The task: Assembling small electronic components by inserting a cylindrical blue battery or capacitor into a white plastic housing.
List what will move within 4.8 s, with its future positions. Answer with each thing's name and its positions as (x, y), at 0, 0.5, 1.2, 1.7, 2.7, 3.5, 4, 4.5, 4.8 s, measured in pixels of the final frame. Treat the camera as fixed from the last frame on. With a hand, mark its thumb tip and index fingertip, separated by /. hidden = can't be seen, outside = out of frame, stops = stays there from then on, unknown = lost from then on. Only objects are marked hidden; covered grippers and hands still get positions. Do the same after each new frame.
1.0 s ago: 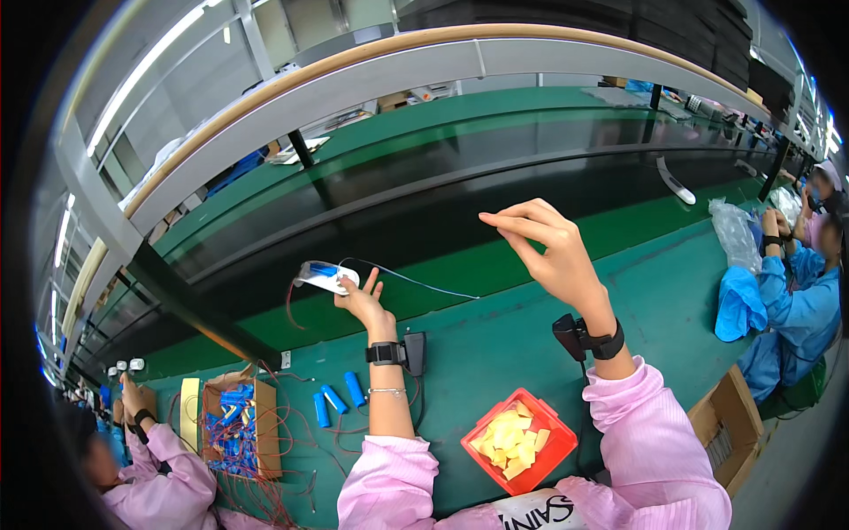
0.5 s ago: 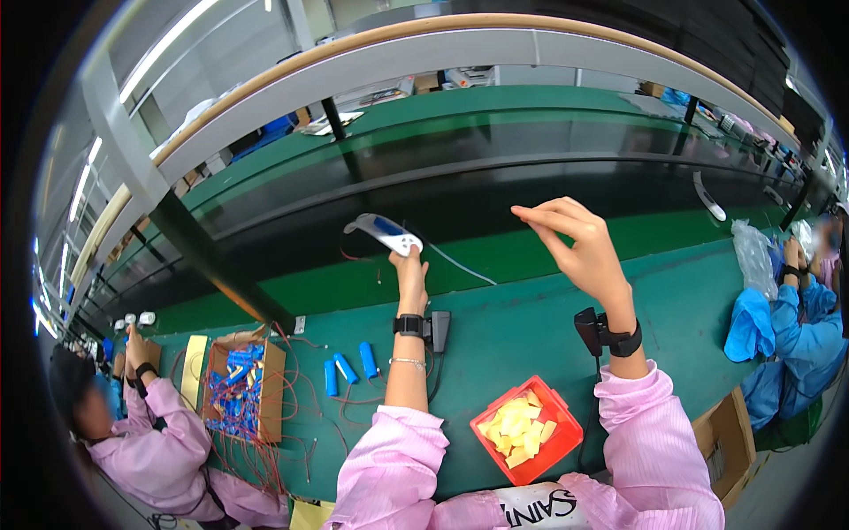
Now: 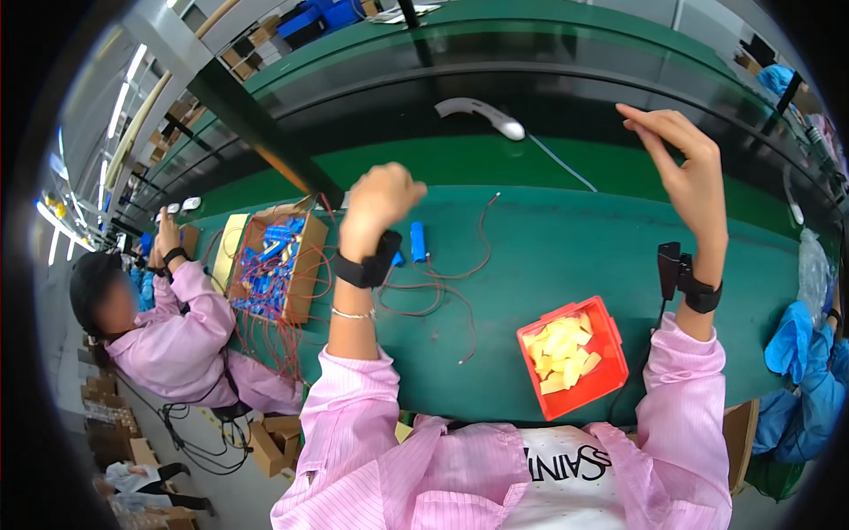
blue cylindrical battery with wire: (418, 241) (468, 126) (617, 112) (594, 116) (606, 116) (594, 120) (589, 118) (593, 123) (586, 125)
left hand: (426, 190)/(408, 195) (494, 138)/(459, 125) (598, 136)/(589, 91) (586, 141)/(586, 92) (591, 136)/(589, 108) (579, 128)/(574, 118) (571, 128)/(565, 121) (567, 126)/(564, 123) (561, 130)/(553, 128)
right hand: (644, 131)/(628, 106) (619, 131)/(608, 94) (635, 131)/(626, 111) (617, 137)/(611, 113) (612, 137)/(613, 110) (599, 144)/(598, 108) (589, 150)/(590, 105) (589, 151)/(590, 103) (583, 155)/(582, 105)

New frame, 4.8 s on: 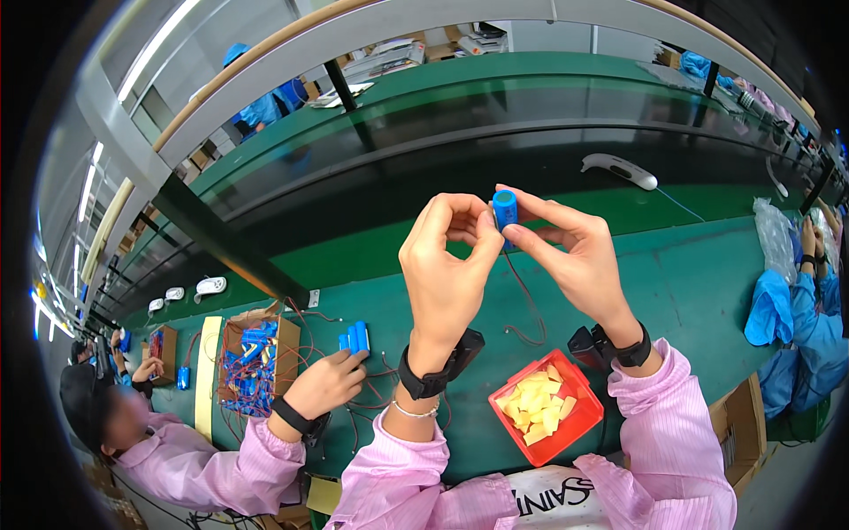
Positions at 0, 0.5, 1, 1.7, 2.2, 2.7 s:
blue cylindrical battery with wire: (505, 215) (508, 210) (511, 211) (494, 202) (569, 143) (584, 138)
yellow adhesive backing paper: hidden hidden (495, 209) (482, 210) (524, 302) hidden
left hand: (489, 216)/(482, 216) (489, 215)/(486, 212) (482, 204)/(492, 207) (467, 198)/(478, 200) (529, 280)/(530, 278) (400, 198)/(395, 198)
right hand: (512, 235)/(505, 187) (517, 230)/(510, 183) (517, 223)/(508, 183) (516, 232)/(502, 211) (581, 171)/(568, 157) (594, 167)/(583, 150)

